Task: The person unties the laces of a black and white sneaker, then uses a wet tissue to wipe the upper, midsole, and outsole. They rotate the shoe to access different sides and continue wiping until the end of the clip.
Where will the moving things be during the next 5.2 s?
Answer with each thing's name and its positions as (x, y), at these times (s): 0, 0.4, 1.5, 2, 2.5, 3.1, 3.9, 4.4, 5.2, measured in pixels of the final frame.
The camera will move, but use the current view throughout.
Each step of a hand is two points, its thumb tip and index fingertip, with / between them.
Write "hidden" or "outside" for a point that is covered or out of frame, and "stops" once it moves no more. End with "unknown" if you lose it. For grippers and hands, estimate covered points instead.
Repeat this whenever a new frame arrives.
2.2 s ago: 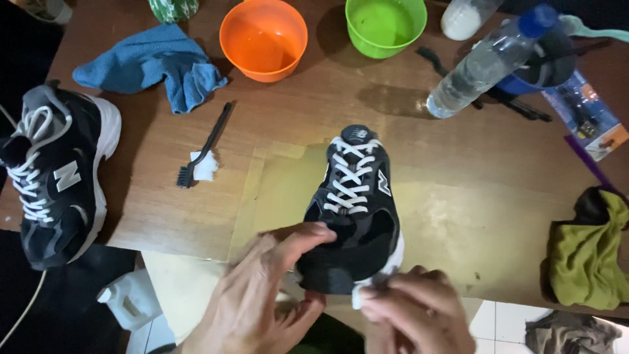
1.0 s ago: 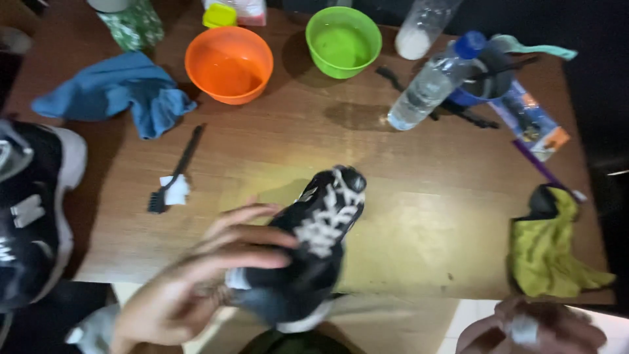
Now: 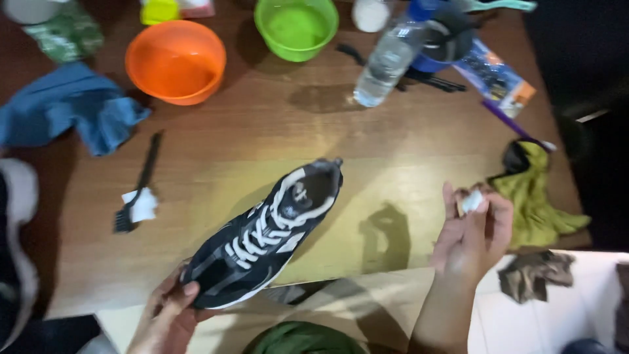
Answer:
black and white sneaker: (263, 236) (397, 201) (469, 187) stops
black and white sneaker: (15, 246) (15, 246) (15, 246) (15, 246) outside (269, 213) (285, 238) stops
small white wet tissue: (472, 202) (542, 192) hidden hidden hidden (287, 268) (313, 276) (316, 258) (313, 263)
left hand: (197, 284)/(210, 259) (389, 272)/(368, 236) (379, 311)/(398, 283) (39, 331)/outside outside (270, 308)/(205, 263) (249, 323)/(279, 289) (269, 311)/(293, 286) (274, 335)/(289, 280)
right hand: (476, 200)/(480, 199) (545, 191)/(551, 193) unknown

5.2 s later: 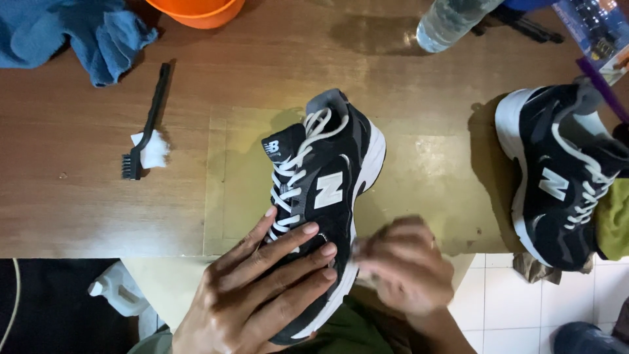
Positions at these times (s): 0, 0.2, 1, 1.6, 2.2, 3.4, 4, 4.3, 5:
black and white sneaker: (324, 208) (327, 210) (322, 224) (309, 204) (306, 210) (267, 203) (256, 208) (250, 212) (235, 218)
small white wet tissue: (356, 250) (348, 292) (317, 352) (326, 306) (332, 314) (309, 218) (323, 184) (327, 181) (330, 177)
left hand: (314, 349)/(332, 275) (321, 353)/(340, 277) (306, 338)/(348, 280) (326, 315)/(317, 267) (324, 323)/(326, 269) (206, 316)/(257, 284) (260, 309)/(260, 259) (260, 310)/(260, 259) (247, 326)/(250, 263)
right hand: (358, 283)/(356, 268) (346, 292)/(351, 292) (338, 324)/outside (330, 313)/(328, 298) (330, 308)/(335, 327) (311, 231)/(314, 225) (335, 186)/(327, 191) (345, 189)/(344, 188) (338, 175)/(335, 179)

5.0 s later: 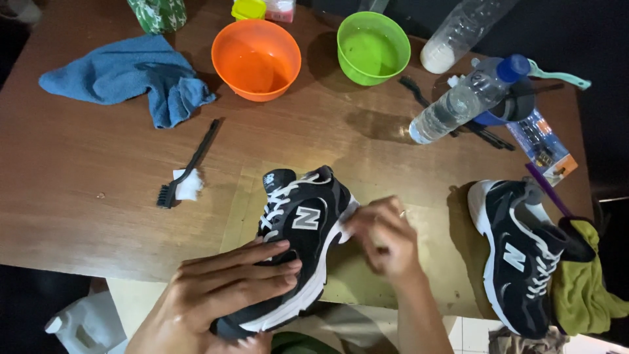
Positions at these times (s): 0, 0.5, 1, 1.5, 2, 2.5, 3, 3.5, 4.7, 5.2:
black and white sneaker: (300, 241) (309, 233) (309, 219) (315, 220) (327, 227) (322, 224) (323, 227) (323, 226) (345, 270) (320, 265)
small white wet tissue: (343, 228) (353, 220) (353, 205) (367, 208) (376, 197) (370, 191) (360, 205) (369, 198) (383, 213) (376, 208)
left hand: (284, 336)/(296, 281) (280, 318)/(310, 279) (270, 291)/(292, 263) (291, 306)/(306, 264) (303, 323)/(320, 275) (282, 325)/(304, 273) (287, 312)/(305, 270) (294, 296)/(314, 267) (316, 335)/(347, 311) (288, 326)/(317, 300)
right hand: (350, 228)/(348, 231) (360, 226)/(357, 225) (362, 206)/(360, 210) (370, 213)/(367, 215) (383, 206)/(374, 211) (367, 201)/(365, 199) (368, 199)/(367, 202) (376, 199)/(375, 204) (386, 213)/(384, 213) (381, 206)/(377, 207)

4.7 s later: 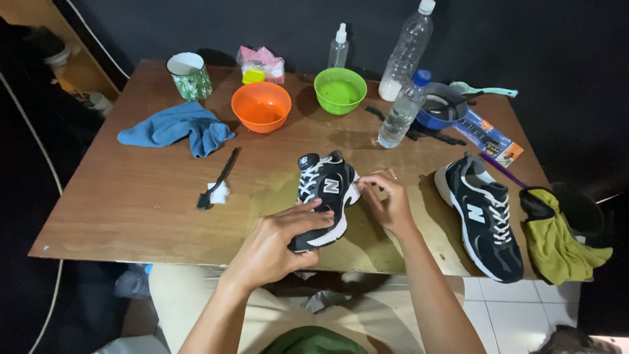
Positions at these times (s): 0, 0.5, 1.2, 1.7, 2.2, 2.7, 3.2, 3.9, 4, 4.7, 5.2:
black and white sneaker: (325, 199) (309, 198) (302, 189) (303, 187) (303, 188) (305, 191) (310, 200) (332, 225) (332, 230) (335, 234) (339, 254)
small white wet tissue: (358, 185) (353, 184) (344, 186) (340, 193) (348, 189) (354, 179) (351, 173) (364, 192) (365, 193) (366, 199) (349, 224)
left hand: (314, 250)/(331, 225) (294, 244)/(310, 221) (289, 240)/(295, 217) (287, 235)/(297, 215) (293, 237)/(297, 212) (296, 245)/(299, 216) (294, 259)/(302, 232) (333, 280)/(344, 267) (335, 290)/(347, 273) (345, 213)/(335, 176) (344, 278)/(338, 209)
right hand: (360, 185)/(358, 184) (356, 182)/(354, 184) (350, 181)/(346, 180) (348, 190)/(344, 189) (349, 195)/(347, 192) (357, 184)/(351, 185) (353, 171)/(351, 173) (367, 189)/(365, 194) (366, 190)/(365, 197) (368, 197)/(364, 199) (351, 228)/(350, 225)

